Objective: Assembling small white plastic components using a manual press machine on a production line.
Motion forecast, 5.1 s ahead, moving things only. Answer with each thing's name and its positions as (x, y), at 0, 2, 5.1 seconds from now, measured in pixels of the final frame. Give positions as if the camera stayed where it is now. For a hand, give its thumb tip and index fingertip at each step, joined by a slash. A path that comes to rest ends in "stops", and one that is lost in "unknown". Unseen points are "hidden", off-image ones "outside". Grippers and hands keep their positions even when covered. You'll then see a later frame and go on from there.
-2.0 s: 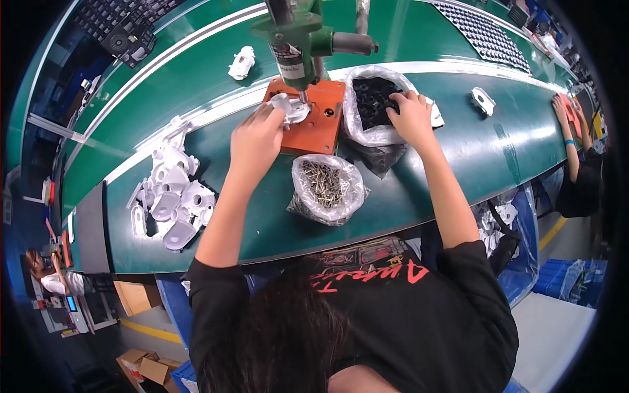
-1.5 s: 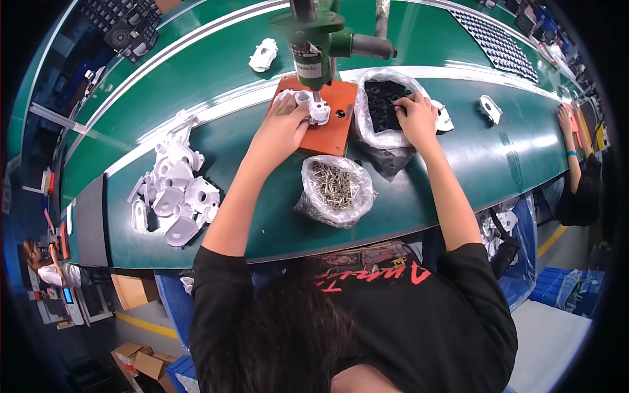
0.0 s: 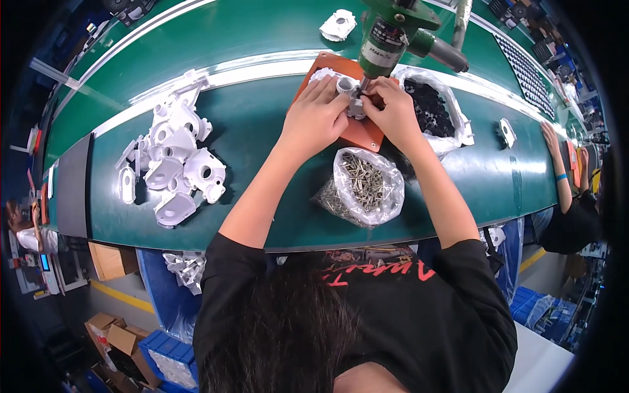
right hand: (365, 98)/(368, 91) (372, 175)/(371, 168) (372, 176)/(371, 170)

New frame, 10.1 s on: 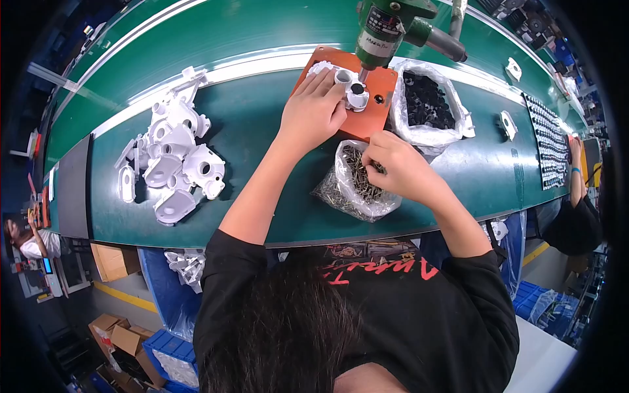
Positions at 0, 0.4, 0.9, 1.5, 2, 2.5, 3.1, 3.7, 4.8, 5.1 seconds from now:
white plastic housing assembly: (342, 84) (342, 85) (343, 85) (345, 85) (346, 85) (346, 84) (350, 84) (356, 83) (348, 85) (346, 88)
small metal pin: hidden (372, 165) (397, 140) (372, 95) (364, 87) (360, 86) hidden hidden hidden hidden
metal press lever: (458, 16) (458, 16) (458, 16) (458, 16) (458, 16) (458, 16) (461, 4) (533, 55) outside (463, 10)
left hand: (339, 100)/(339, 88) (340, 100)/(340, 88) (337, 97)/(339, 85) (338, 99)/(336, 86) (338, 99)/(337, 86) (338, 100)/(339, 84) (339, 99)/(339, 82) (348, 97)/(347, 81) (319, 92)/(323, 65) (337, 94)/(335, 64)
right hand: (372, 168)/(371, 162) (376, 167)/(374, 161) (406, 142)/(403, 137) (378, 89)/(383, 83) (365, 85)/(366, 79) (362, 90)/(360, 80) unknown

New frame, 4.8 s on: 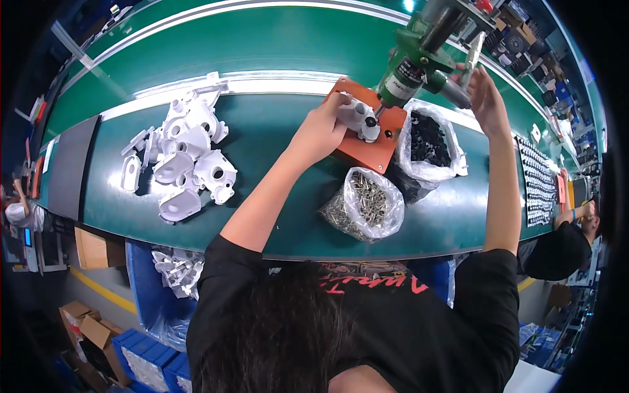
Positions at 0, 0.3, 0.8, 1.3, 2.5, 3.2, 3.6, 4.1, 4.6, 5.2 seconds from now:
white plastic housing assembly: (358, 117) (356, 119) (336, 117) (309, 113) (276, 49) stops
small black plastic cap: (371, 122) (370, 122) (356, 116) hidden (278, 45) (278, 45) (278, 45) (278, 45) (278, 45) hidden
metal press lever: (474, 55) (478, 90) stops
white plastic base plate: (216, 173) (216, 173) (216, 173) hidden (275, 150) (351, 182) (350, 186) (370, 204) (390, 203) (431, 216)
white plastic cover with hole: (462, 164) (462, 164) (462, 164) (462, 162) (456, 169) (455, 177) (463, 223) (464, 235) (494, 245) (465, 211)
left hand: (337, 120)/(344, 95) (352, 124)/(355, 96) (360, 114)/(358, 101) (344, 107)/(335, 99) (259, 140)/(260, 136) (327, 161)/(332, 157) (328, 161)/(328, 158) (346, 188)/(351, 178) (365, 189)/(372, 179) (412, 205)/(404, 197)
right hand: (482, 66)/(455, 64) (475, 123)/(463, 121) (464, 176)/(464, 173) (463, 170)/(466, 165) (452, 164)/(457, 165) (441, 176)/(454, 164) (446, 221)/(467, 208) (445, 233)/(472, 223) (492, 233)/(495, 231) (434, 227)/(436, 191)

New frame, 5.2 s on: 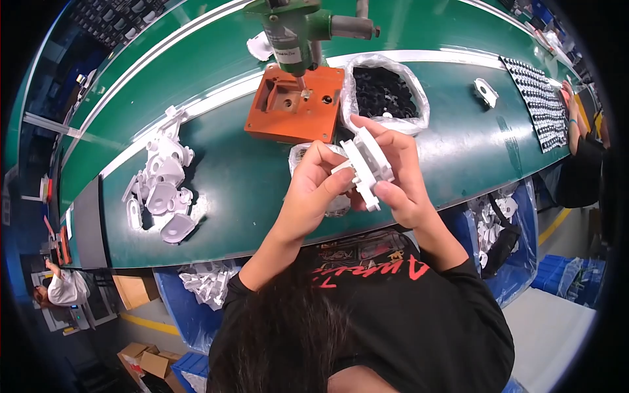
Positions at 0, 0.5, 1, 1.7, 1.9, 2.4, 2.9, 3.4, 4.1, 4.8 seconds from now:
white plastic base plate: (358, 175) (345, 167) (352, 173) (366, 186) (366, 181) (368, 181) (353, 151) (291, 97) stops
white plastic cover with hole: (374, 157) (380, 169) (405, 153) (389, 189) (387, 184) (385, 186) (362, 164) (286, 93) stops
left hand: (346, 168)/(340, 161) (331, 153)/(348, 156) (328, 157)/(341, 162) (347, 160)/(369, 151) (348, 154)/(371, 151) (352, 150)/(371, 148) (344, 164)/(336, 149) (284, 111)/(283, 105) stops
right hand: (377, 185)/(371, 142) (365, 206)/(385, 130) (432, 141)/(399, 119) (394, 148)/(376, 142) (397, 146)/(380, 142) (393, 147)/(377, 142) (385, 136)/(374, 137) (381, 102)/(384, 99) (312, 90)/(314, 89) (325, 171)/(323, 163)

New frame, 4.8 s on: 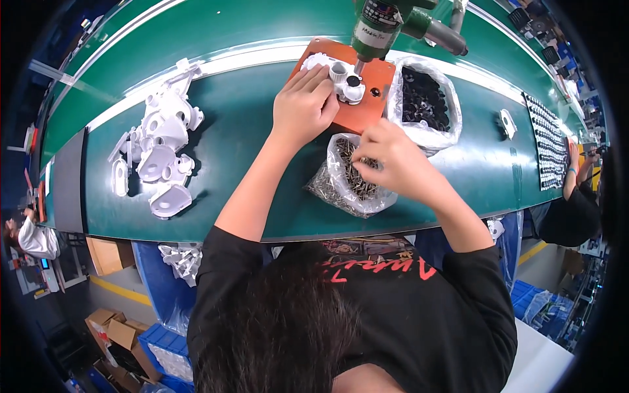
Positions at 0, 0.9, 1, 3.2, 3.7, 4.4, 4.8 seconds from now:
white plastic base plate: (334, 79) (334, 79) (334, 78) (345, 71) (349, 80) (237, 5) (237, 5)
white plastic cover with hole: (334, 74) (335, 73) (336, 73) (343, 68) (343, 70) (232, 11) (232, 11)
white plastic cover with hole: (507, 124) (507, 124) (507, 124) (496, 58) (477, 146) (446, 162) (445, 158)
white plastic base plate: (170, 200) (170, 200) (170, 200) (170, 200) (170, 200) (170, 200) (182, 196)
left hand: (331, 90)/(327, 86) (331, 90)/(327, 85) (332, 90)/(328, 85) (335, 93)/(326, 66) (345, 75)/(343, 55) (202, 112)/(177, 97) (173, 202)/(165, 200)
right hand: (362, 166)/(361, 158) (370, 87)/(367, 86) (368, 81)/(366, 80) (499, 49)/(499, 40) (480, 152)/(483, 139) (439, 164)/(453, 149) (441, 168)/(460, 144)

